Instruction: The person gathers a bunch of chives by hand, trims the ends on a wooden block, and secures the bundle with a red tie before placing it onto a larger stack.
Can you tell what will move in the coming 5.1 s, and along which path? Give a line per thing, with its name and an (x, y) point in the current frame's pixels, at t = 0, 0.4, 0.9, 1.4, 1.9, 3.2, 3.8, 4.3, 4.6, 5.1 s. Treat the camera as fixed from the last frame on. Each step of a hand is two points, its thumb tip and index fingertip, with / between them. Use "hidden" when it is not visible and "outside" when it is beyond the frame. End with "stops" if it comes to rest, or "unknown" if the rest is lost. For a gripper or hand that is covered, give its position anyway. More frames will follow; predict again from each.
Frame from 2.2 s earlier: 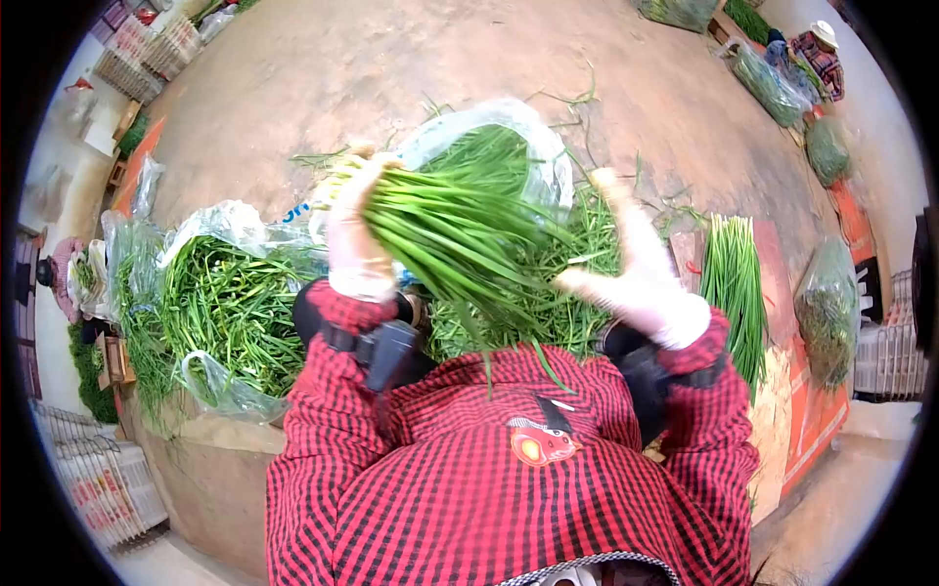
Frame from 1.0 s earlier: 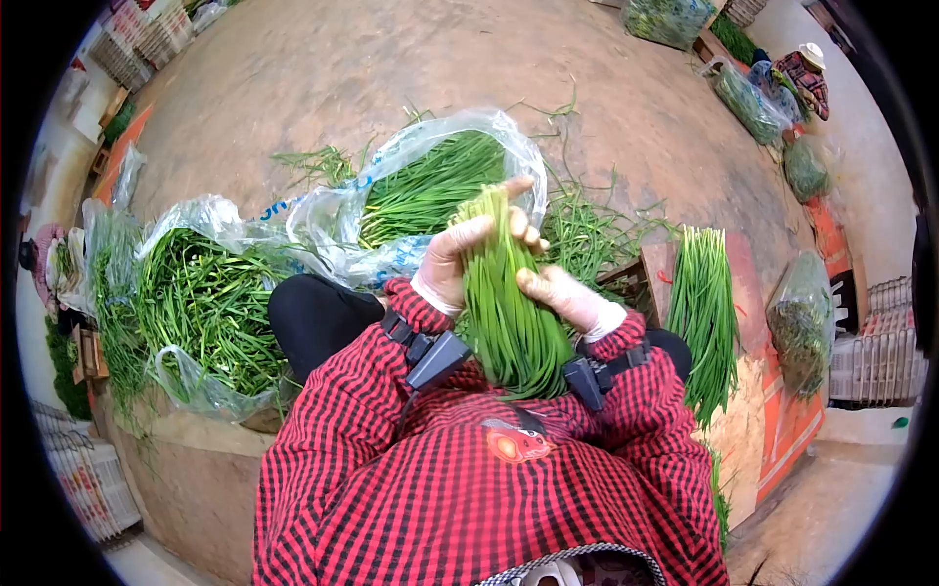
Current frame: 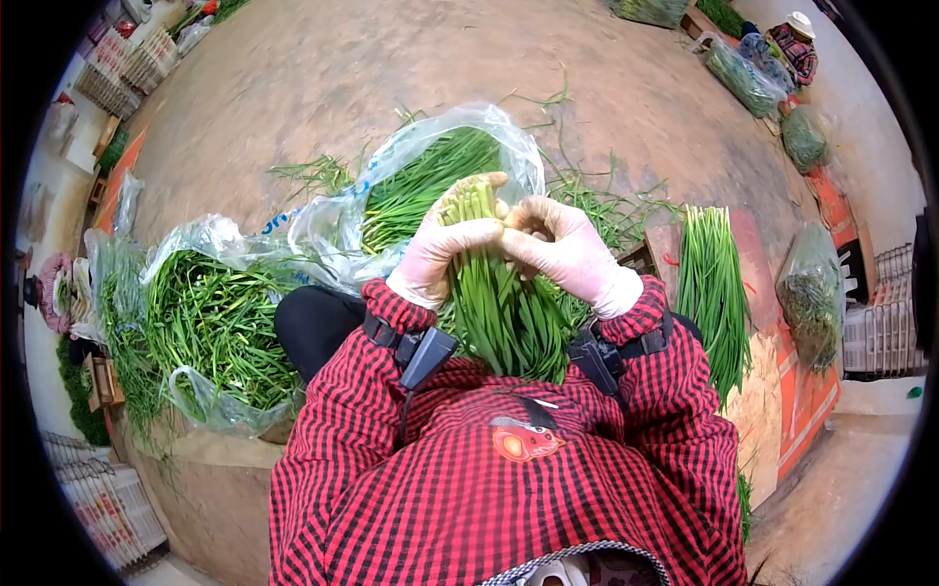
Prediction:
bunch of green chives: (499, 293) (500, 295) (409, 240) (398, 223) (446, 217) (772, 182) (710, 264) (716, 292) (717, 296) (711, 271)
red plastic tie: (671, 261) (671, 261) (671, 261) (671, 261) (671, 261) (671, 261) (671, 261) (671, 261) (737, 285) (743, 239)
single chive leaf: hidden (509, 222) (581, 193) hidden hidden hidden hidden hidden hidden hidden
left hand: (491, 228)/(499, 180) (498, 232)/(501, 185) (375, 164)/(361, 132) (279, 166)/(276, 147) (307, 138)/(311, 123) (801, 145)/(788, 137) (760, 266)/(767, 245) (745, 268)/(747, 253) (739, 271)/(743, 258) (739, 263)/(746, 253)
right hand: (502, 241)/(510, 239) (514, 238)/(516, 233) (719, 167)/(710, 154) (601, 226)/(601, 187) (594, 252)/(583, 249) (787, 219)/(804, 185) (711, 269)/(721, 247) (739, 270)/(738, 258) (744, 281)/(743, 295) (743, 248)/(745, 241)

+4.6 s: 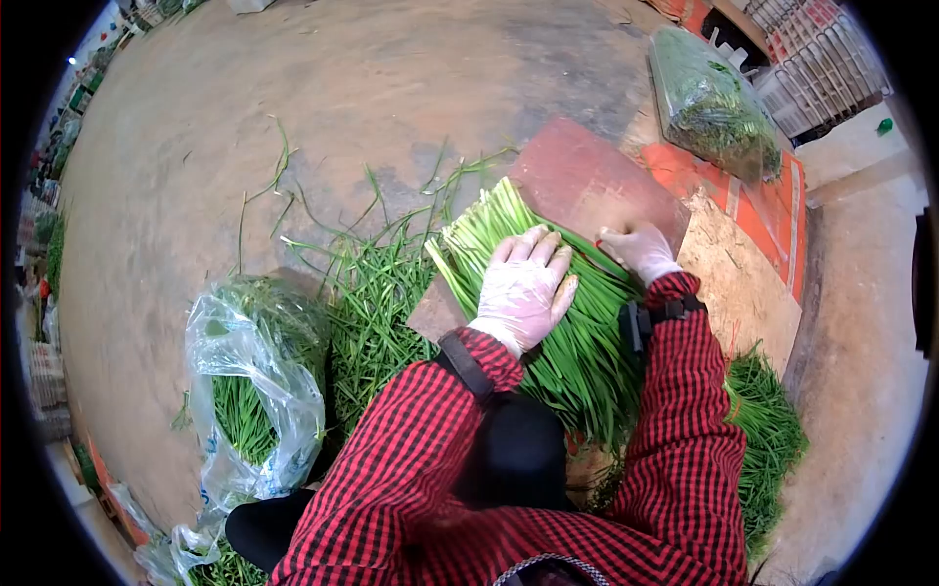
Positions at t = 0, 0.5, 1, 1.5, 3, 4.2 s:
bunch of green chives: (565, 319) (530, 299) (508, 288) (508, 288) (508, 288) (521, 349)
red plastic tie: (600, 240) (556, 200) (556, 241) (562, 238) (449, 342) (515, 326)
left hand: (570, 282)/(567, 249) (560, 277)/(564, 248) (433, 276)/(426, 260) (465, 272)/(463, 274) (456, 355)/(454, 327) (501, 347)/(506, 351)
right hand: (606, 232)/(618, 243) (561, 223)/(560, 207) (554, 236)/(547, 222) (551, 236)/(550, 221) (555, 226)/(553, 220) (527, 319)/(518, 301)

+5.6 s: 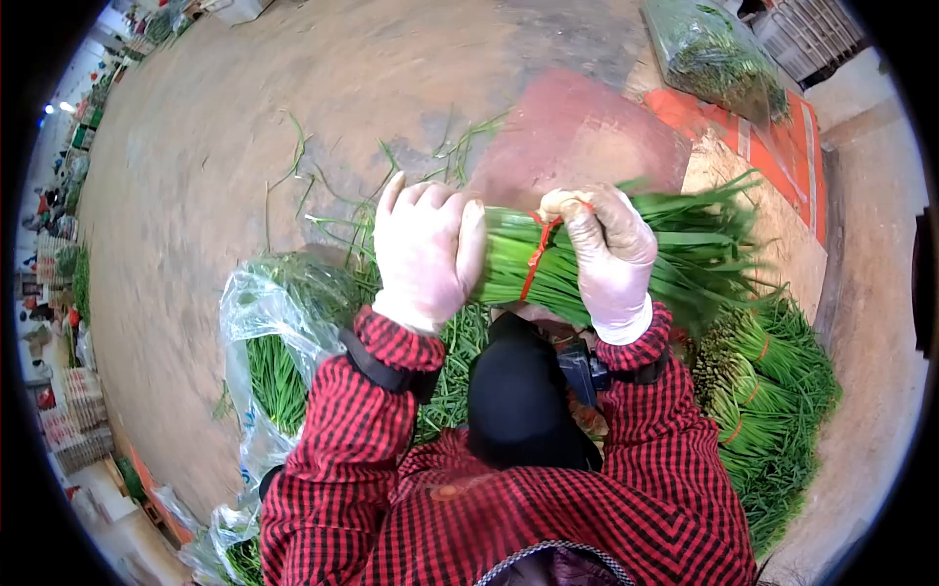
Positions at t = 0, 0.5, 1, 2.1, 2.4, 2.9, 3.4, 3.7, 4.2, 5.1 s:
bunch of green chives: (565, 256) (608, 226) (610, 214) (642, 138) (567, 216) (590, 208) (594, 217) (618, 312) (549, 395) (810, 367)
red plastic tie: (537, 252) (536, 235) (531, 231) (567, 209) (528, 240) (528, 239) (437, 241) (473, 284) (574, 406) (864, 361)
left hand: (474, 211)/(474, 197) (534, 281)/(519, 189) (537, 278)/(513, 198) (531, 264)/(512, 209) (497, 293)/(460, 237) (527, 317)/(490, 213) (512, 301)/(513, 259) (471, 380)/(524, 336) (542, 504)/(688, 493) (569, 395)/(603, 356)
right hand: (561, 206)/(555, 199) (557, 263)/(556, 253) (575, 171)/(565, 168) (518, 277)/(520, 239) (525, 307)/(519, 301) (542, 264)/(534, 281) (487, 253)/(478, 253) (507, 451)/(561, 300) (610, 506)/(636, 430) (845, 446)/(856, 429)

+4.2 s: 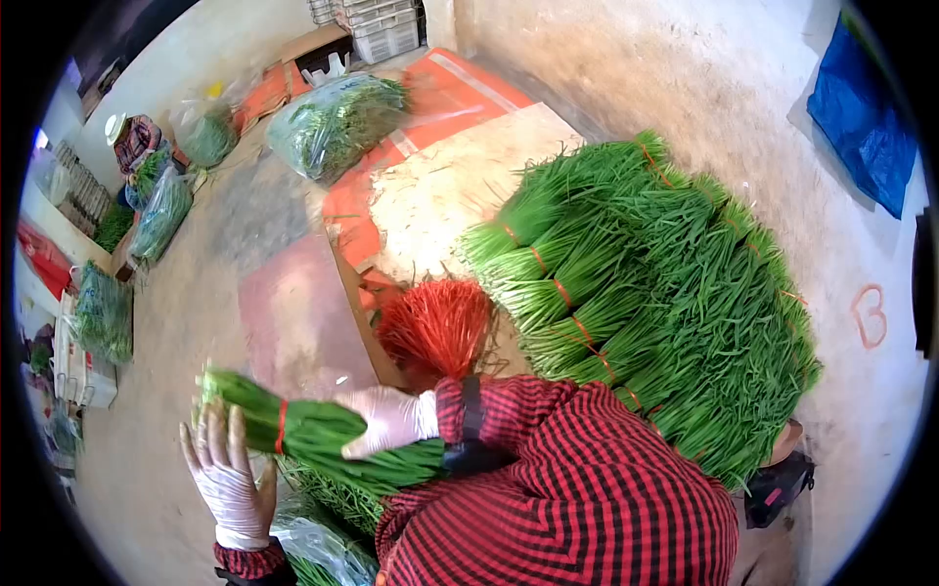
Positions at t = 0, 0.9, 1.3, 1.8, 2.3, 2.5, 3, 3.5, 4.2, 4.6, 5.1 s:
bunch of green chives: (323, 435) (499, 201) (609, 172) (620, 169) stops
red plastic tie: (282, 426) (532, 122) (651, 145) (659, 158) stops
left hand: (258, 466)/(234, 409) (278, 425)/(266, 398) (254, 523)/(247, 516) (276, 525)/(273, 519) (292, 559)/(288, 554) (293, 556)/(288, 551) (290, 543)/(292, 542) (310, 548)/(313, 546) (321, 543)/(324, 540) (332, 548)/(337, 547) (333, 548)/(336, 545)
right hand: (348, 454)/(329, 408) (545, 179)/(551, 154) (663, 155)/(662, 162) (643, 214)/(647, 210) (647, 228)/(651, 227) (645, 233)/(648, 234) (605, 273)/(605, 274) (473, 409)/(465, 413) (626, 244)/(638, 246) (554, 333)/(560, 340) (607, 246)/(611, 252)

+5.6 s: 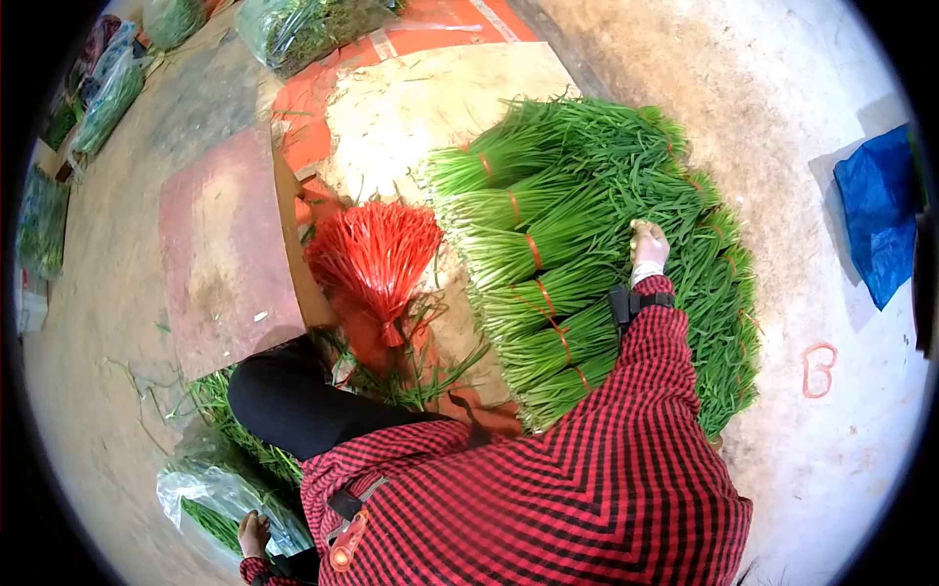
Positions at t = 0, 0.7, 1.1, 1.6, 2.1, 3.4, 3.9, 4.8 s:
red plastic tie: hidden hidden hidden hidden hidden hidden (321, 292) (179, 284)
left hand: (250, 513)/(253, 508) (251, 512)/(253, 508) (252, 513)/(253, 509) (279, 503)/(283, 500) (264, 505)/(267, 502) (184, 429)/(183, 418) (317, 311)/(308, 312) (188, 342)/(180, 329)
right hand: (636, 221)/(631, 221) (592, 211)/(587, 212) (388, 308)/(392, 291) (593, 212)/(598, 211) (616, 225)/(621, 230) (388, 239)/(389, 242) (330, 299)/(327, 295) (368, 272)/(367, 260)

